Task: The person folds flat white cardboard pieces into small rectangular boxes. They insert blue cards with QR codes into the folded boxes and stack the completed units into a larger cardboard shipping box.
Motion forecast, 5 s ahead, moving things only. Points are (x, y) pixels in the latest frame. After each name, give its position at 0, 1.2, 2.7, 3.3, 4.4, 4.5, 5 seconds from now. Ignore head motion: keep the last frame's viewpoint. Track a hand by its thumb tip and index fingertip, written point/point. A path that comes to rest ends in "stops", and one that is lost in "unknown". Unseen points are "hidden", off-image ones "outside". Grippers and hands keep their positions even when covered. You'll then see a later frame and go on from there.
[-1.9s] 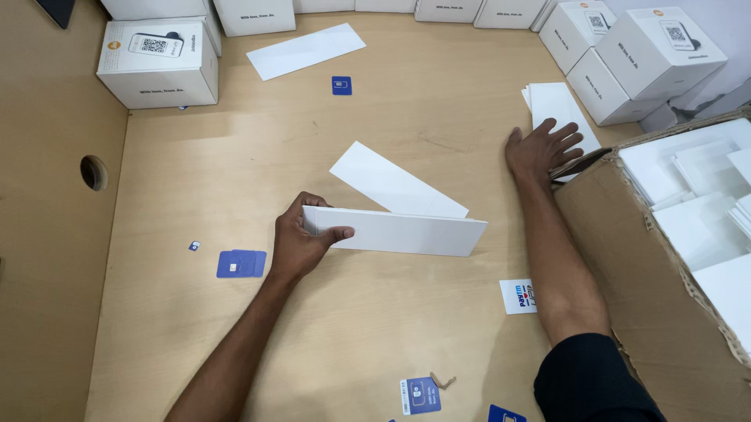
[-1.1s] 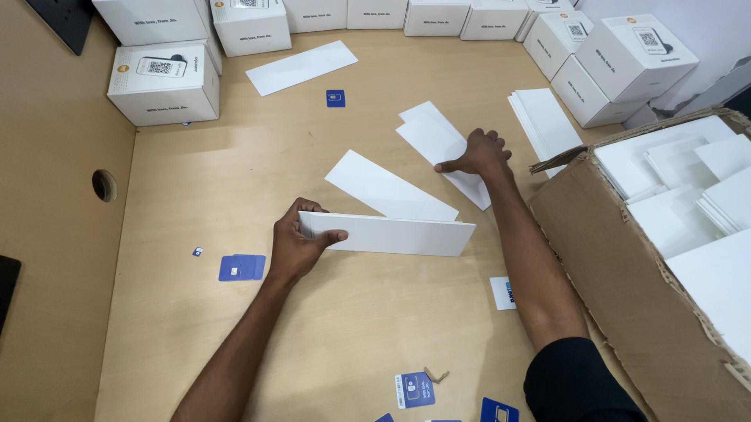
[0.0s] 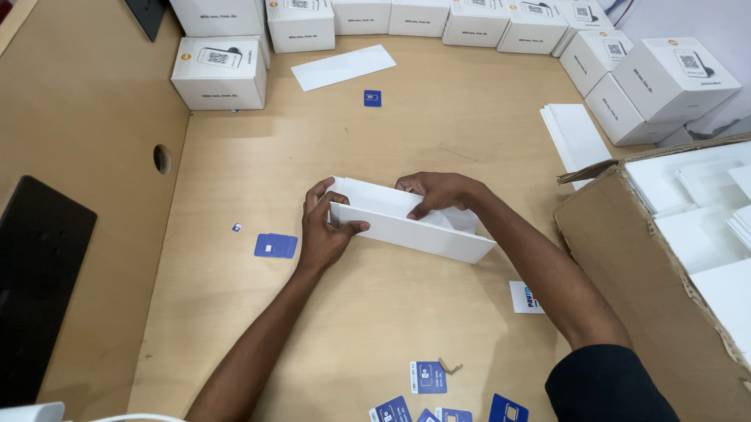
stack of white cardboard pieces: (411, 234) (405, 224) (402, 232) (403, 229) outside outside outside
left hand: (369, 224)/(348, 205) (367, 219)/(335, 196) (362, 239)/(343, 217) (353, 229)/(338, 211) (453, 250)/(450, 222) (452, 258)/(449, 233) (453, 280)/(454, 260)
right hand: (412, 225)/(398, 205) (414, 239)/(394, 186) (455, 238)/(459, 215) (471, 235)/(474, 208) outside outside outside

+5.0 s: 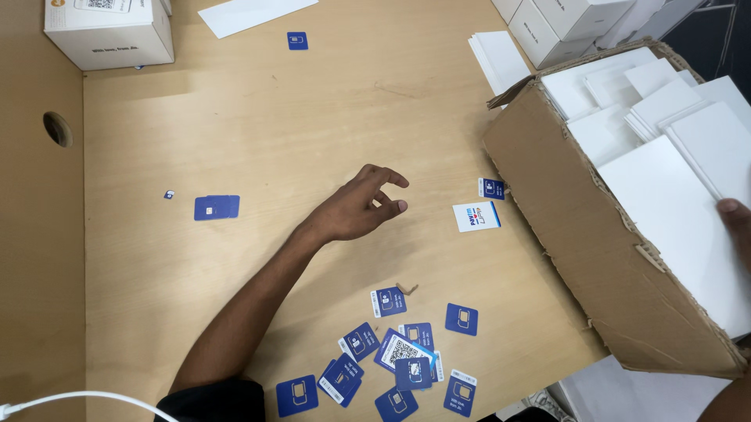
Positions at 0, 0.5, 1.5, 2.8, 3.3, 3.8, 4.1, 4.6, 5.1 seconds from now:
stack of white cardboard pieces: (718, 155) (701, 145) hidden hidden hidden hidden hidden hidden hidden
stack of white cardboard pieces: (500, 63) (500, 63) (490, 64) (372, 112) (372, 112) (365, 124) (363, 124) (364, 117) (364, 125)
left hand: (403, 203)/(402, 187) (390, 205)/(388, 193) (368, 185)/(370, 183) (366, 179)/(356, 145) (369, 179)/(356, 152) (369, 180)/(359, 149) (368, 180)/(365, 152) stops
right hand: (684, 229)/(718, 196) (619, 253)/(649, 204) (455, 83)/(494, 79) (450, 76)/(489, 62) (400, 106)/(408, 90) (385, 112)/(409, 89) (376, 112)/(398, 108) (445, 78)/(482, 65) (372, 111)/(388, 105)

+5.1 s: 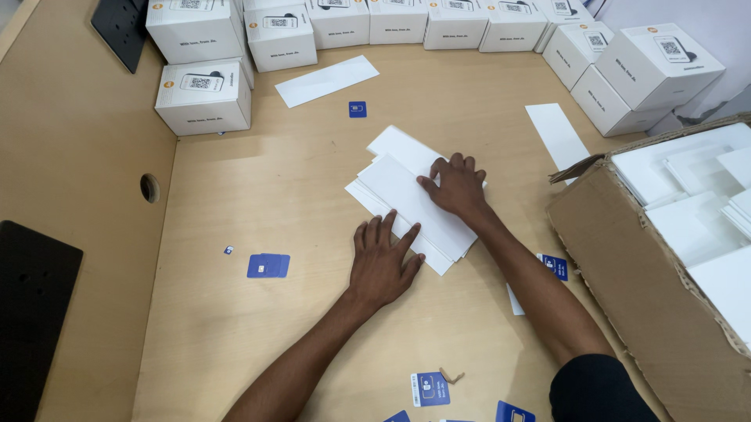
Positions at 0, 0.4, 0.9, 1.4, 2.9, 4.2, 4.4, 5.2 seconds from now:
stack of white cardboard pieces: (415, 205) (413, 207) (415, 211) (410, 210) (405, 218) (396, 254) (383, 265) (396, 277)
left hand: (421, 258)/(416, 226) (422, 258)/(416, 226) (423, 259)/(417, 226) (422, 256)/(413, 228) (426, 262)/(416, 233) (415, 278)/(385, 250) (388, 267)/(337, 236) (352, 262)/(320, 230)
right hand: (424, 181)/(441, 175) (418, 168)/(446, 159) (400, 182)/(429, 177) (506, 145)/(552, 134) (409, 181)/(444, 174) (406, 236)/(409, 188) (394, 243)/(398, 211) (398, 266)/(382, 246)

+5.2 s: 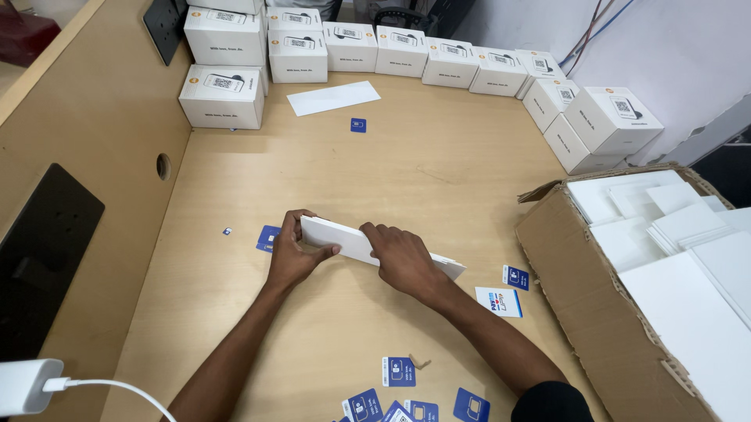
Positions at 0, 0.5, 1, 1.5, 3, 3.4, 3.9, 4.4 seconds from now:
stack of white cardboard pieces: (378, 247) (383, 254) (391, 257) (363, 254) (360, 240) (369, 242) (386, 227) (460, 240)
white Paytm card: (499, 301) (499, 301) (499, 301) (493, 308) (376, 282) stops
blue SIM card: (515, 277) (515, 277) (515, 277) (510, 286) (366, 263) stops
left hand: (339, 247)/(314, 216) (343, 247)/(329, 233) (350, 254)/(337, 238) (319, 249)/(308, 240) (320, 245)/(308, 234) (317, 253)/(310, 234) (329, 243)/(328, 218) (405, 239)/(404, 214)
right hand: (380, 254)/(367, 235) (408, 272)/(442, 205) (472, 265)/(477, 225) (468, 325)/(497, 291) (403, 238)/(416, 203) (419, 242)/(422, 226) (446, 234)/(471, 200) (478, 277)/(463, 232)

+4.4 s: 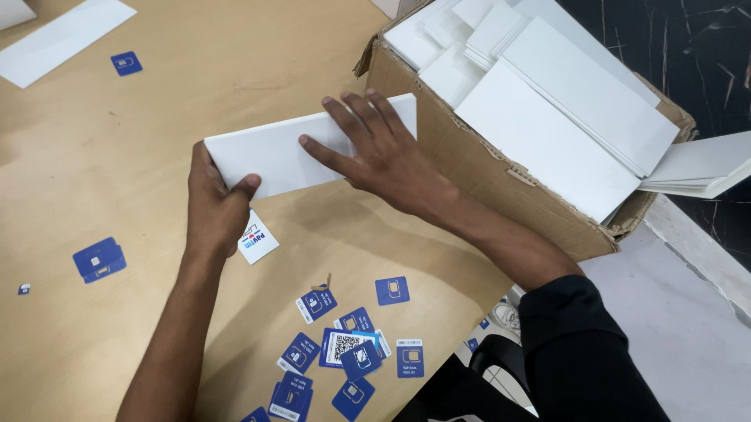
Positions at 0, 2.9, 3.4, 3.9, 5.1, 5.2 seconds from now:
stack of white cardboard pieces: hidden hidden (331, 40) (288, 57) (247, 173) (250, 170)
left hand: (254, 174)/(237, 147) (169, 204)/(156, 199) (176, 205)/(167, 197) (179, 199)/(174, 192) (210, 217)/(195, 180) (243, 221)/(197, 178)

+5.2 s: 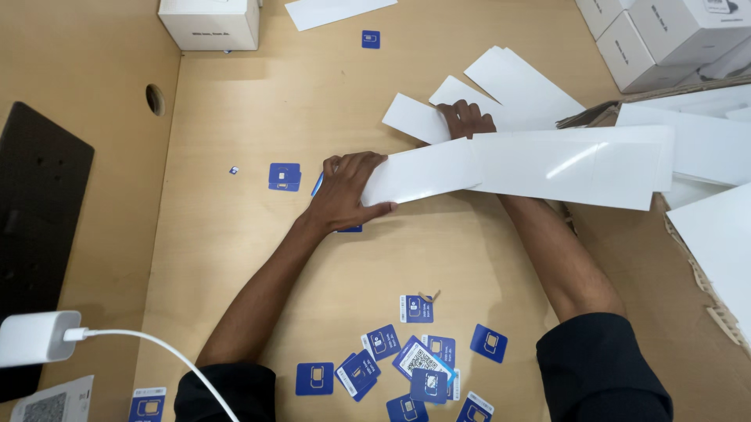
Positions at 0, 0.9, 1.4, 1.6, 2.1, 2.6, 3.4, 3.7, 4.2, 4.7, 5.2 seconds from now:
stack of white cardboard pieces: (422, 172) (497, 145) (435, 144) (425, 154) (419, 156) (422, 159) (414, 194) (409, 200) (402, 196) (363, 190) (376, 197)
white cardboard piece: (425, 123) (448, 144) (448, 144) (448, 144) (448, 144) (448, 144) (448, 144) (448, 144) (448, 144) (437, 134) (416, 173)
left hand: (393, 210)/(379, 158) (442, 191)/(453, 138) (418, 186)/(400, 138) (411, 197)/(393, 145) (409, 197)/(391, 148) (406, 204)/(394, 153) (370, 221)/(391, 172) (364, 218)/(385, 186) (361, 202)/(355, 185) (323, 183)/(307, 174) (335, 193)/(321, 182)
right hand: (427, 150)/(443, 109) (473, 142)/(475, 130) (470, 135)/(464, 132) (485, 130)/(485, 125) (611, 52)/(607, 52) (465, 154)/(477, 124) (435, 221)/(453, 162) (437, 215)/(456, 174) (451, 199)/(462, 173) (433, 164)/(460, 131) (442, 190)/(455, 153)

